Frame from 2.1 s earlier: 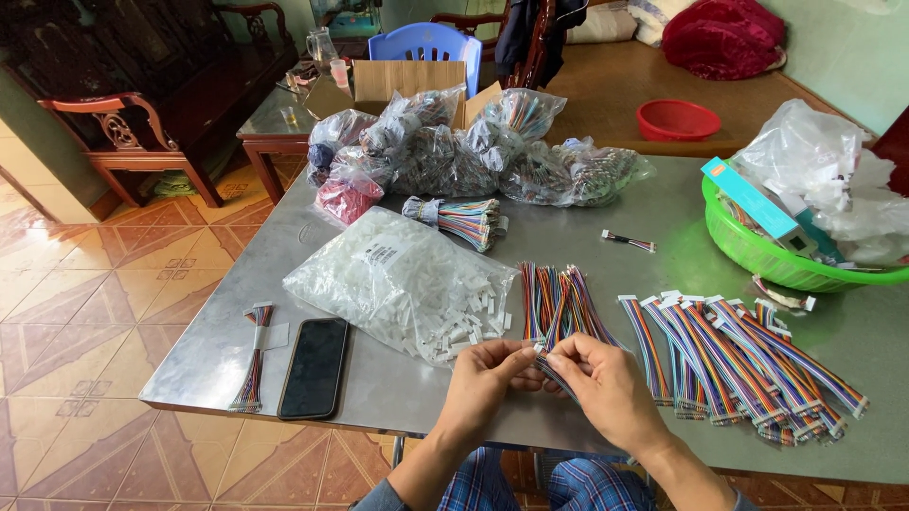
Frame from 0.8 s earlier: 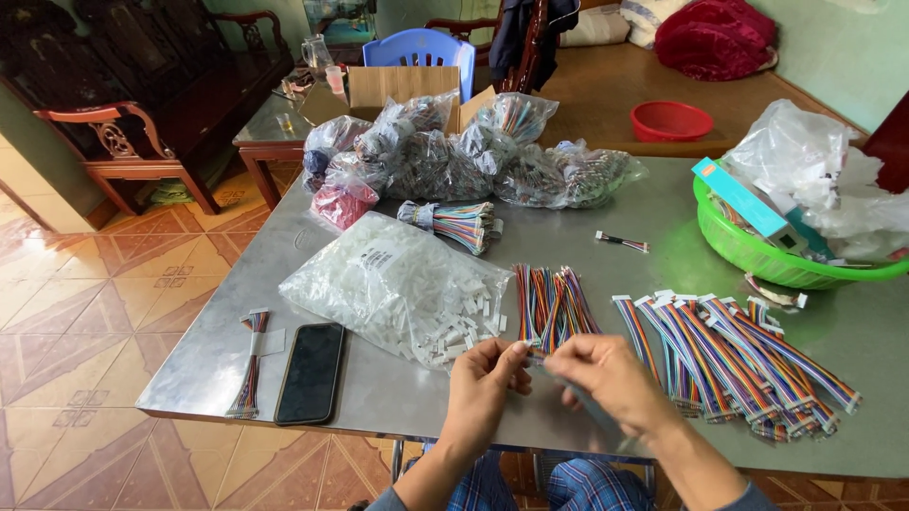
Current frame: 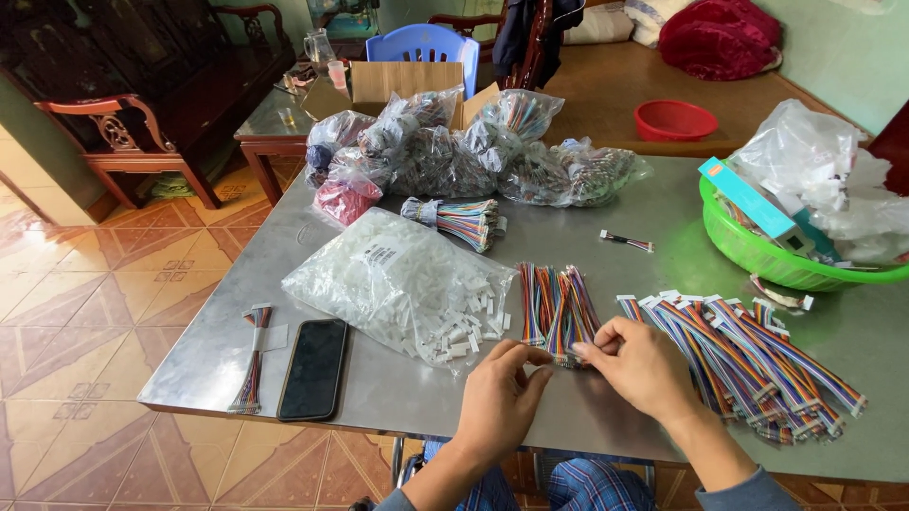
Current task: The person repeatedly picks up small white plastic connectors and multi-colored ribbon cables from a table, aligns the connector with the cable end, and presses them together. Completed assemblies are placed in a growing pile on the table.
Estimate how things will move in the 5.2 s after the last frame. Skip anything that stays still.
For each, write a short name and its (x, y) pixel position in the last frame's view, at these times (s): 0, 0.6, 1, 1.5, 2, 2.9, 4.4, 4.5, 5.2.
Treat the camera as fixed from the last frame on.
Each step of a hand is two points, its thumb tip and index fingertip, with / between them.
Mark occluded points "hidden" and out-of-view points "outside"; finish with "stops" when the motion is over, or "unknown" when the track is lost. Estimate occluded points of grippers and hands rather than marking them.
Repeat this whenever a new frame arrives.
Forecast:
multicolored ribbon cable: hidden (542, 366) (544, 309) (539, 314) (544, 315) (575, 352) (584, 420) (584, 420) (585, 403)
left hand: (548, 368)/(550, 365) (542, 355)/(537, 342) (510, 363)/(514, 335) (544, 367)/(527, 334) (545, 370)/(526, 323) (563, 400)/(547, 326) (548, 364)/(542, 370) stops
right hand: (576, 348)/(598, 357) (541, 382)/(538, 359) (555, 345)/(541, 338) (543, 363)/(541, 362) (556, 363)/(559, 365) (559, 358)/(564, 354) (541, 383)/(557, 390) (544, 382)/(556, 392) (547, 369)/(545, 376)

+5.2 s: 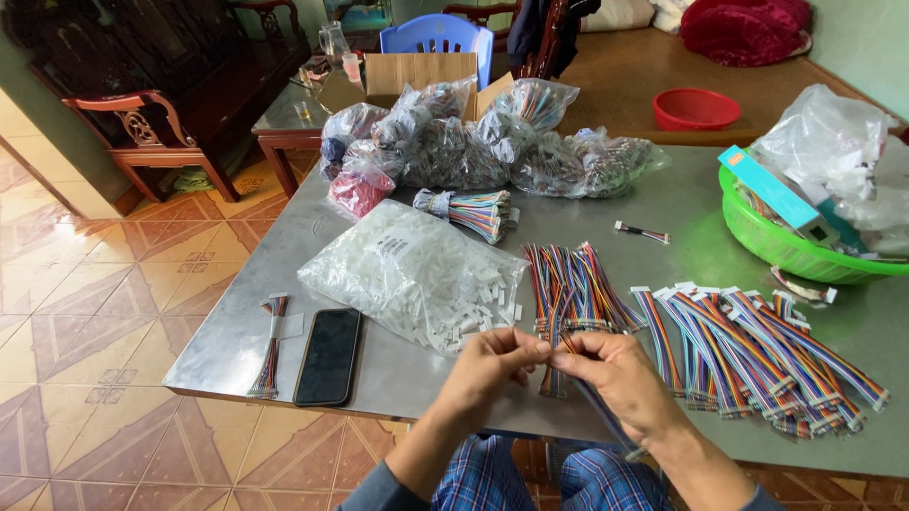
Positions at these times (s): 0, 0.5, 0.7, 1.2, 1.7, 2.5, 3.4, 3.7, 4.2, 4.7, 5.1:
multicolored ribbon cable: (589, 393) (597, 390) (599, 387) (598, 383) (589, 373) (570, 358) (568, 362) (566, 358) stops
small white plastic connector: hidden hidden (503, 335) (535, 338) (533, 339) (544, 347) (544, 354) (545, 354) (542, 352) (542, 341) (544, 339)
left hand: (550, 349)/(542, 358) (488, 376)/(484, 370) (509, 350)/(511, 348) (534, 338)/(536, 336) (532, 340)/(539, 332) (540, 347)/(549, 337) (537, 359)/(547, 344) (541, 359)/(549, 347) (537, 355)/(546, 344) (538, 343)/(537, 360) (539, 342)/(539, 358)
right hand: (551, 359)/(550, 366) (557, 353)/(566, 370) (562, 351)/(571, 368) (560, 351)/(571, 370) (559, 352)/(556, 360) (553, 360)/(561, 378) (552, 365)/(556, 380) (554, 360)/(564, 383) (550, 362)/(556, 385) (544, 356)/(546, 369) (545, 354)/(538, 366)

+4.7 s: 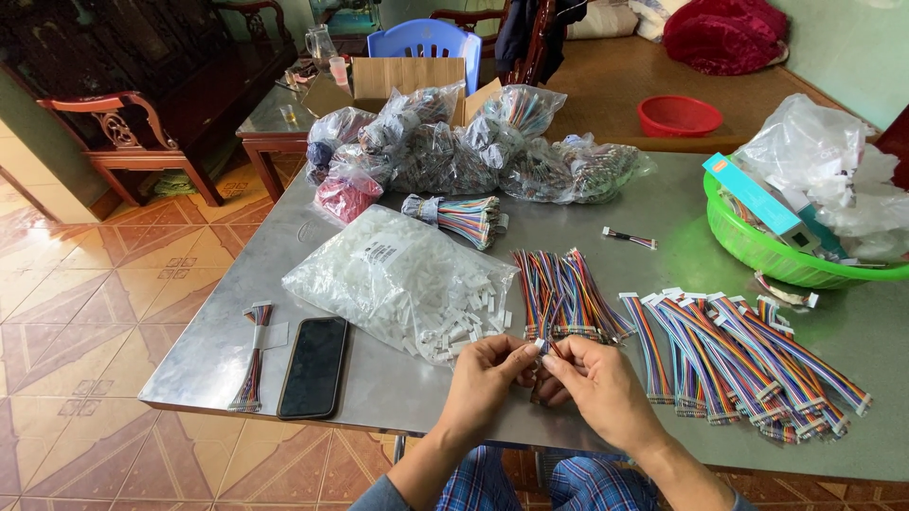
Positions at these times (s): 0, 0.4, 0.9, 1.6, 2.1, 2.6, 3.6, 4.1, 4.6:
multicolored ribbon cable: (560, 361) (560, 359) (585, 403) (581, 407) (581, 406) (579, 407) (579, 415) (544, 341) (536, 322)
small white plastic connector: (540, 345) (542, 344) (542, 345) (533, 346) (532, 347) (533, 347) (535, 344) (528, 278) (514, 262)
left hand: (536, 348)/(535, 364) (536, 347)/(537, 363) (536, 345)/(531, 367) (540, 355)/(542, 345) (538, 354)/(539, 341) (538, 355)/(540, 340) (542, 353)/(536, 343) (563, 391)/(558, 346) (553, 372)/(526, 319)
right hand: (542, 360)/(544, 373) (543, 358)/(536, 371) (546, 356)/(545, 365) (546, 357)/(556, 375) (547, 357)/(550, 371) (551, 357)/(550, 368) (545, 371)/(555, 384) (575, 329)/(556, 340) (542, 368)/(545, 363)

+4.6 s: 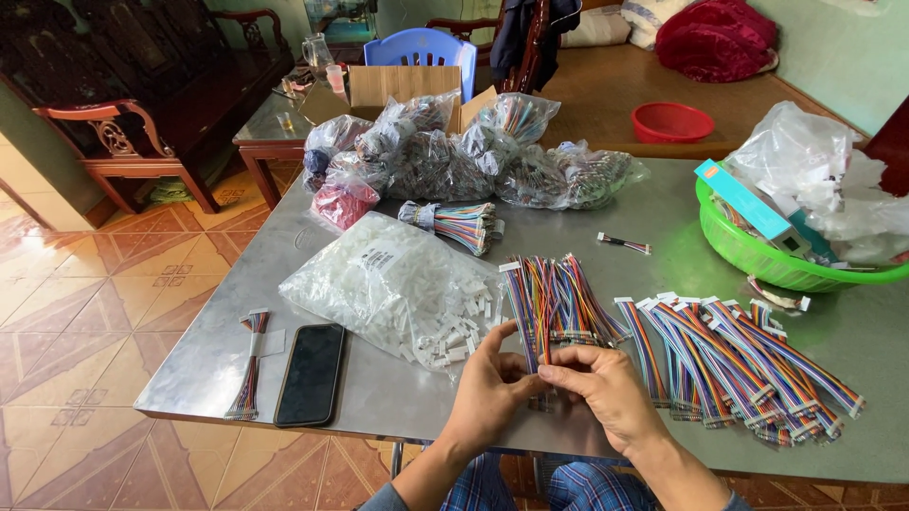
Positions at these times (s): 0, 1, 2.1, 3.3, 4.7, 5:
multicolored ribbon cable: (533, 326) (568, 401) (568, 413) (579, 402) (582, 403) (565, 385)
small white plastic connector: (510, 267) (510, 338) (502, 356) (534, 351) stops
left hand: (550, 376)/(522, 324) (548, 362)/(494, 298) (533, 354)/(528, 364) (530, 351)/(533, 340) (536, 357)/(540, 346) (537, 359)/(542, 347)
right hand: (539, 372)/(541, 368) (559, 355)/(566, 357) (542, 363)/(541, 370) (555, 353)/(550, 359) (554, 355)/(559, 369) (554, 357)/(561, 376)

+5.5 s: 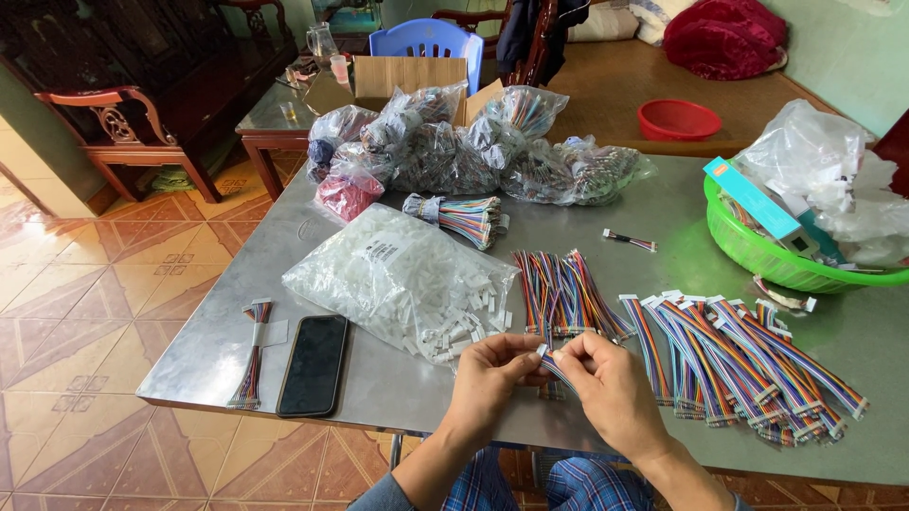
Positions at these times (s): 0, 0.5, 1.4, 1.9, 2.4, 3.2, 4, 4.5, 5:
multicolored ribbon cable: (565, 379) (565, 379) (568, 383) (571, 387) (559, 376) (568, 411) (566, 417) (697, 340) hidden
small white plastic connector: (541, 349) (543, 349) (541, 350) (542, 353) (545, 352) (533, 348) (524, 344) (664, 279) hidden
left hand: (539, 355)/(543, 344) (540, 354)/(543, 344) (538, 353)/(543, 344) (539, 359)/(544, 349) (542, 347)/(545, 360) (528, 341)/(526, 361) (521, 335)/(509, 360) (555, 362)/(560, 363) (548, 362)/(550, 360)
right hand: (557, 356)/(567, 376) (556, 353)/(566, 375) (553, 356)/(553, 370) (553, 356)/(553, 370) (552, 356)/(550, 368) (539, 362)/(537, 365) (532, 376)/(543, 390) (680, 299)/(689, 309) (629, 313)/(631, 301)

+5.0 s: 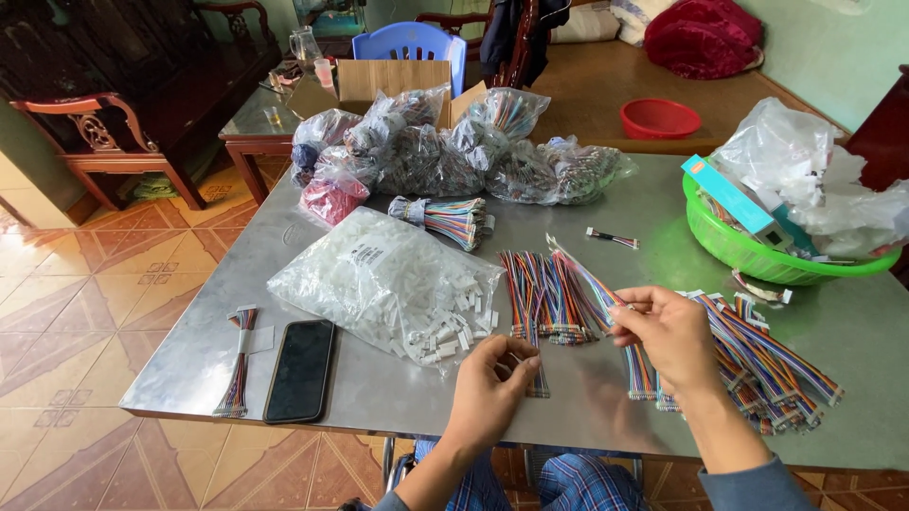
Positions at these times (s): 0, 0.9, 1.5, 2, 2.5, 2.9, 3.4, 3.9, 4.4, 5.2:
multicolored ribbon cable: (587, 281) (534, 312) (545, 311) (551, 313) (555, 317) (569, 331) (589, 365) (563, 412) (565, 406) (565, 400)
left hand: (533, 362)/(535, 360) (535, 360)/(526, 372) (535, 362)/(529, 373) (541, 366)/(537, 378) (543, 367)/(538, 381) (551, 380)/(545, 396) (567, 411)/(555, 419) (535, 355)/(527, 362) (528, 348)/(521, 362) (528, 346)/(519, 363)
right hand: (612, 310)/(614, 298) (538, 354)/(538, 358) (542, 356)/(547, 367) (534, 361)/(530, 356) (537, 361)/(537, 361) (550, 348)/(552, 338) (586, 319)/(595, 317) (533, 369)/(535, 386) (530, 368)/(532, 380) (532, 361)/(535, 378)

